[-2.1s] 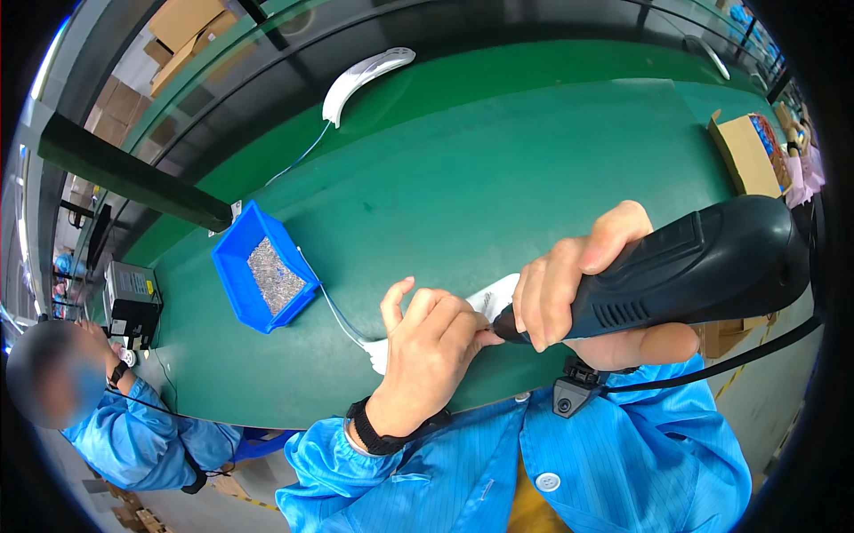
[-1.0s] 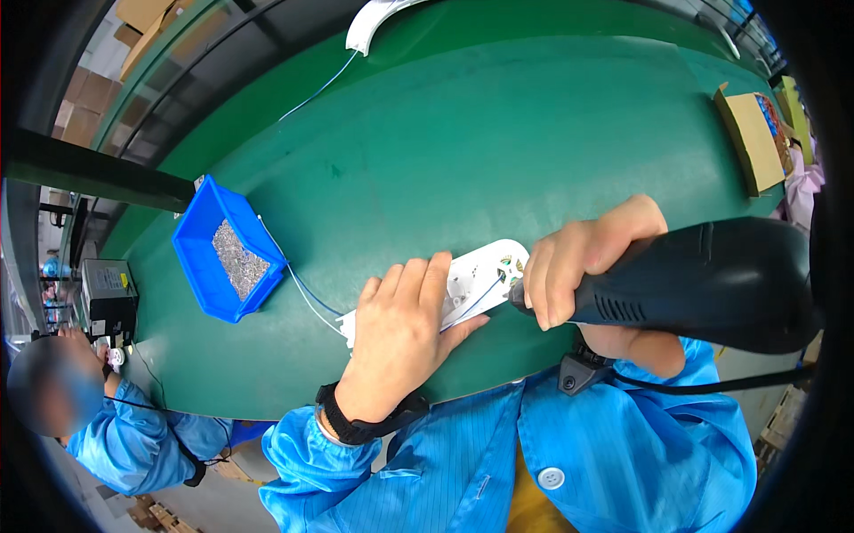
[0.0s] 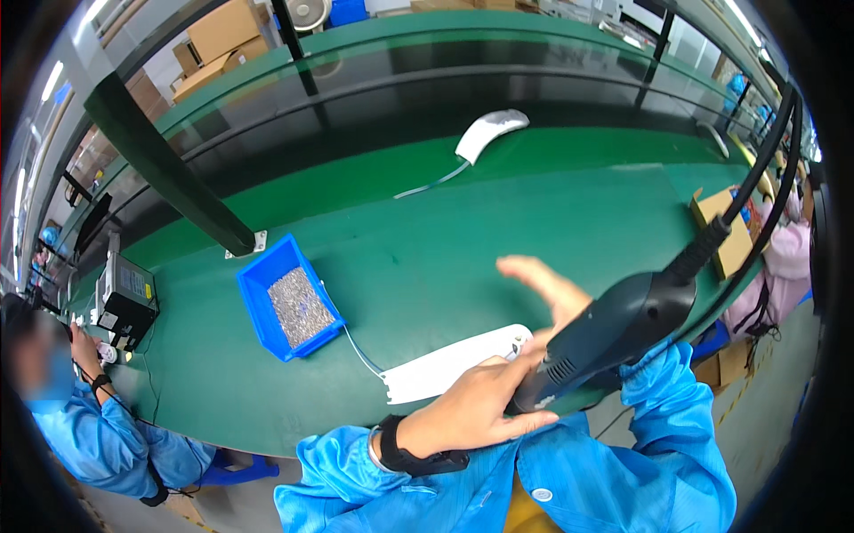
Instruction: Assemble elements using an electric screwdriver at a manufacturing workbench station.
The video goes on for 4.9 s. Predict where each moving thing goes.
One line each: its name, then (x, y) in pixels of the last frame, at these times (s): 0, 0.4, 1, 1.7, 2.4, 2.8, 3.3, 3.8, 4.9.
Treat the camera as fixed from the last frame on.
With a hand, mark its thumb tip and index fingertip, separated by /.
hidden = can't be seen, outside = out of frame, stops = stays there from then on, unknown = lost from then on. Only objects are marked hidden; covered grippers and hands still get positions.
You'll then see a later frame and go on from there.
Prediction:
black electric screwdriver: (607, 333) (576, 343) (573, 321) (611, 246) stops
curved white plastic housing with wires: (454, 364) (412, 225) (554, 167) stops
left hand: (552, 420)/(533, 379) (534, 411)/(523, 357) (531, 394)/(520, 337) (480, 322)/(452, 268) (470, 297)/(443, 255) (466, 296)/(439, 254) unknown
right hand: (526, 346)/(505, 270) (470, 244)/(453, 201) (468, 205)/(485, 149) (543, 175)/(517, 183) (544, 153)/(534, 151) (528, 153)/(523, 159) (526, 157)/(518, 161) stops

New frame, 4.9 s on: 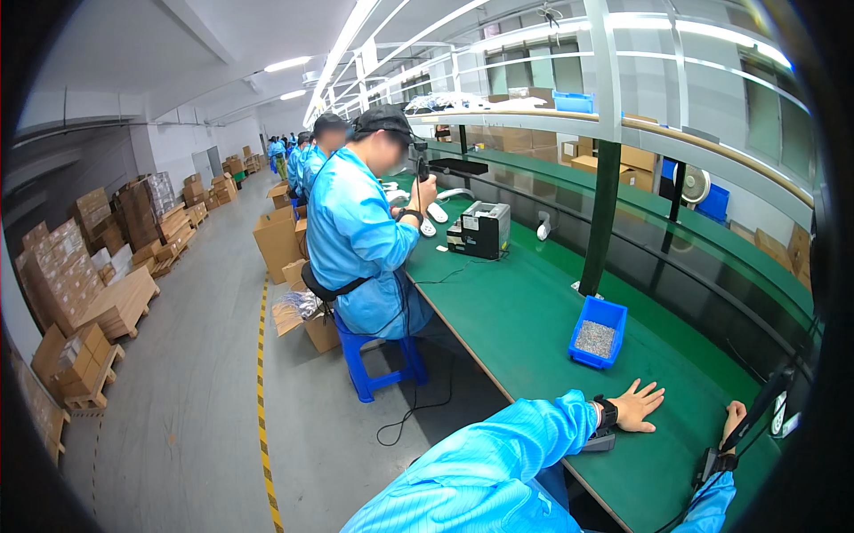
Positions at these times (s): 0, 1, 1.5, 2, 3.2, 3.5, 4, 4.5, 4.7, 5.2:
right hand: (733, 403)/(731, 404) (733, 406)/(731, 406) (732, 406)/(731, 406) (733, 408)/(732, 409) (729, 419)/(728, 419) (728, 424)/(726, 426) (728, 427)/(727, 428) (731, 421)/(730, 422) stops

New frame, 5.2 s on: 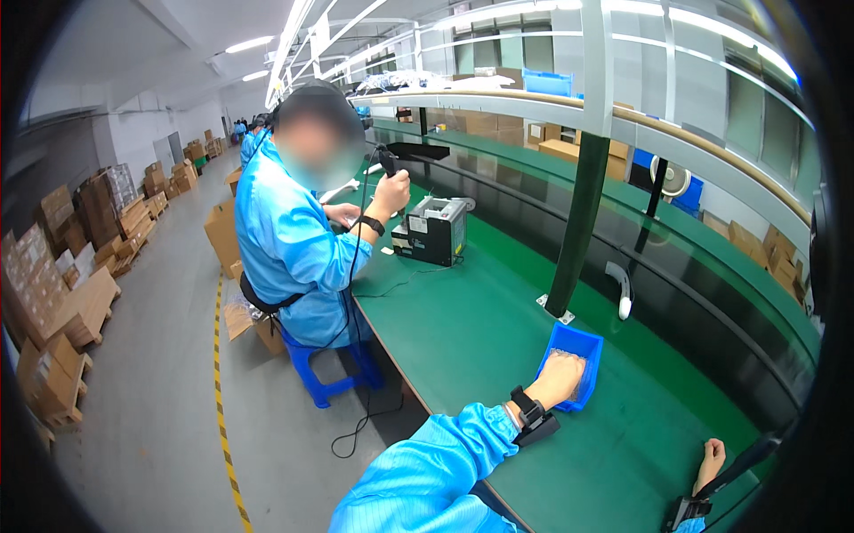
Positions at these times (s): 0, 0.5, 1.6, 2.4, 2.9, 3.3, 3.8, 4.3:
curved white plastic housing with wires: (623, 285) (623, 285) (623, 285) (623, 285) (623, 285) (623, 285) (715, 332) (679, 411)
left hand: (572, 375)/(575, 370) (568, 383)/(570, 378) (569, 380)/(572, 375) (565, 382)/(567, 379) (565, 380)/(559, 373) (563, 382)/(559, 380) (567, 385)/(561, 383) (569, 377)/(568, 373)
right hand: (710, 444)/(709, 445) (710, 446)/(708, 447) (709, 448)/(708, 449) (710, 448)/(708, 449) (704, 446)/(704, 445) (707, 400)/(714, 396) (701, 386)/(708, 372) (667, 469)/(675, 449)

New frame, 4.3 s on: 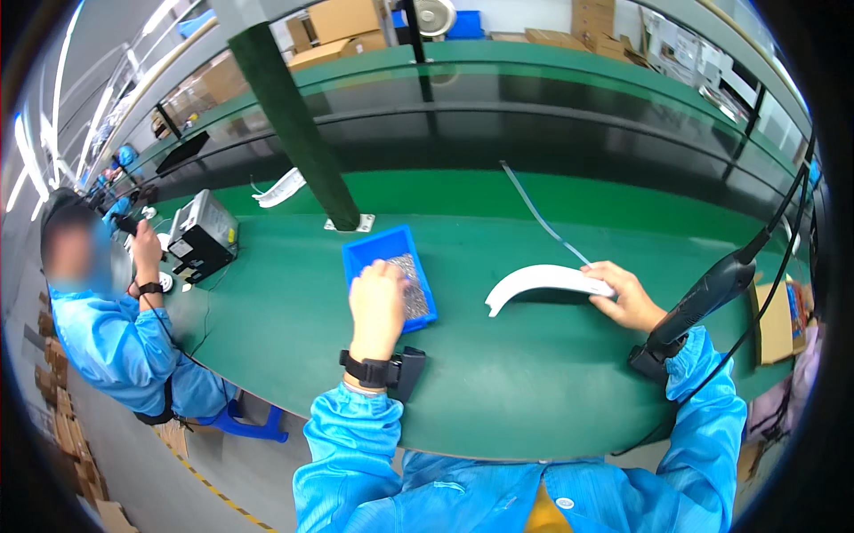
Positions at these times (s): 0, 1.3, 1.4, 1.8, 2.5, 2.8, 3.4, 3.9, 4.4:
black electric screwdriver: (705, 298) (706, 331) (707, 330) (710, 343) (701, 319) (700, 317) (713, 333) (696, 351) (692, 351)
curved white plastic housing with wires: (547, 278) (551, 382) (551, 382) (557, 377) (570, 377) (570, 374) (588, 365) (577, 370) (577, 373)
left hand: (402, 283)/(397, 281) (577, 394)/(580, 386) (575, 394)/(581, 384) (578, 386)/(578, 379) (558, 373)/(553, 369) (556, 374)/(552, 370) (572, 381)/(571, 374) (563, 387)/(560, 383) (389, 286)/(388, 272)
right hand: (595, 299)/(586, 276) (725, 358)/(667, 298) (724, 360)/(667, 299) (715, 363)/(662, 297) (702, 335)/(651, 283) (690, 335)/(642, 294) (726, 355)/(672, 284) (704, 382)/(650, 310) (690, 384)/(637, 318)

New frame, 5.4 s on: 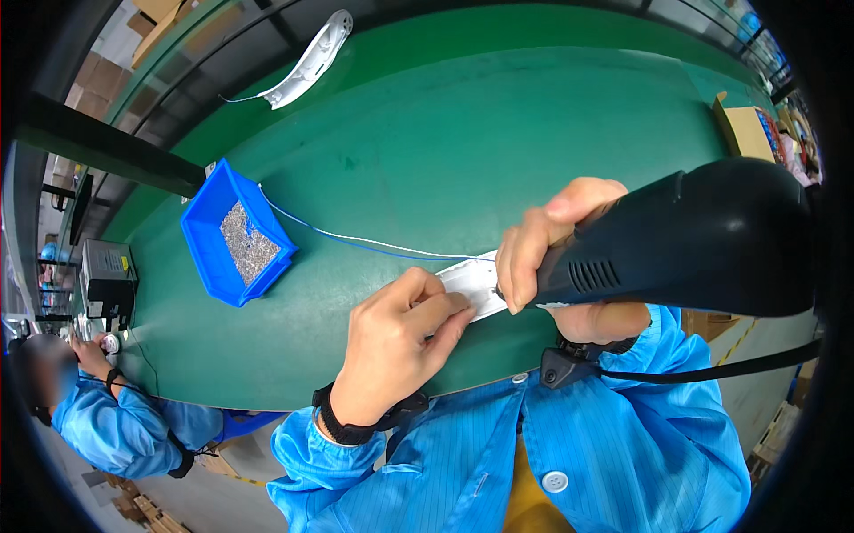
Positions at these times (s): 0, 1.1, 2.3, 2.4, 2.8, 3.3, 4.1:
black electric screwdriver: (663, 247) (700, 268) (699, 242) (693, 244) (699, 241) (686, 240) (636, 94)
curved white plastic housing with wires: (456, 293) (476, 285) (498, 276) (498, 278) (496, 268) (482, 295) (401, 16)
left hand: (461, 316)/(457, 311) (500, 315)/(504, 307) (502, 317)/(496, 247) (505, 319)/(497, 249) (507, 313)/(497, 240) (509, 326)/(496, 253) (281, 230)/(275, 226)
right hand: (648, 333)/(538, 196) (710, 358)/(611, 240) (724, 311)/(653, 192) (719, 316)/(644, 202) (704, 305)/(618, 207) (704, 307)/(588, 223) (470, 69)/(471, 14)

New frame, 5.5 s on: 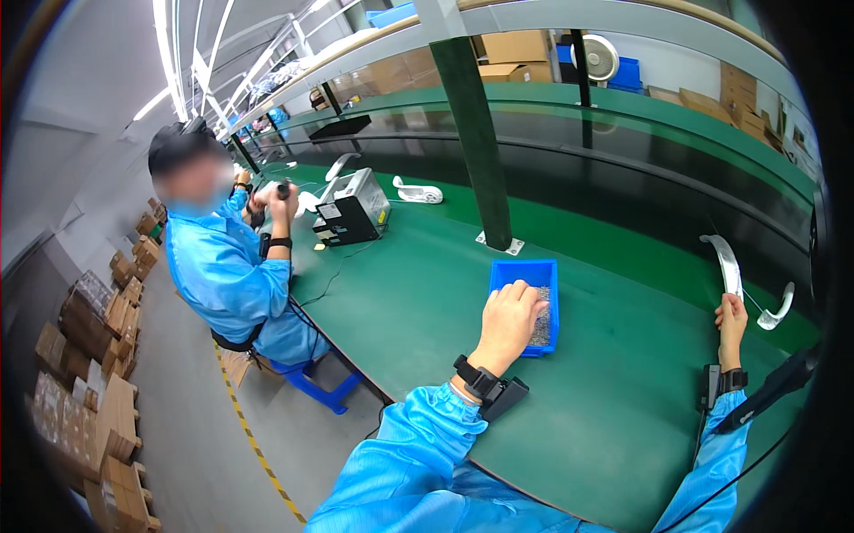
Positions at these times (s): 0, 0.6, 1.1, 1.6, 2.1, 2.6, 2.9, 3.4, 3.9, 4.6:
curved white plastic housing with wires: (727, 264) (813, 277) stops
left hand: (542, 303)/(535, 301) (547, 299)/(537, 299) (542, 297)/(539, 296) (534, 308)/(528, 312) (540, 310)/(535, 310) (543, 316)/(540, 314) (546, 316)/(539, 316) (549, 316)/(542, 318) (541, 311)/(539, 316) (553, 319)/(548, 320)

